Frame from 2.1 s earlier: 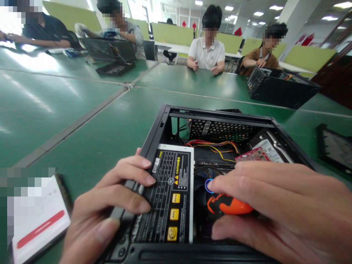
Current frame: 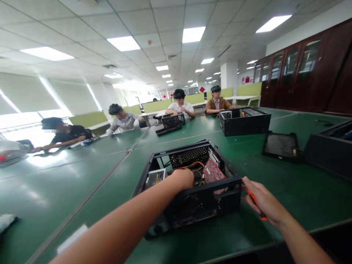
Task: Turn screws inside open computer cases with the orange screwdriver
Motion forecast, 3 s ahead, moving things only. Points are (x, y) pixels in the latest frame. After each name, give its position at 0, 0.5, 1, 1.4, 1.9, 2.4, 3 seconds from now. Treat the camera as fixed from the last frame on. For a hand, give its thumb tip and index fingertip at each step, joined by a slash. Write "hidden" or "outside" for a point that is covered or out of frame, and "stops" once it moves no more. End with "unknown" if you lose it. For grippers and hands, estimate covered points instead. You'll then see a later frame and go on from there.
orange and black screwdriver: (259, 209) (205, 196) (156, 190) (217, 213) (211, 197) (205, 195) (204, 199)
open black computer case: (187, 187) (157, 180) (124, 170) (73, 180) stops
left hand: (194, 189)/(191, 186) (183, 162)/(177, 173) (139, 168)/(134, 169) (81, 179)/(75, 186) (167, 175)/(167, 168) (188, 192)/(190, 181) (189, 197)/(192, 184)
right hand: (242, 178)/(233, 183) (188, 195)/(194, 175) (137, 205)/(155, 173) (191, 197)/(201, 176) (202, 185)/(199, 174) (194, 181)/(193, 180) (192, 192)/(190, 185)

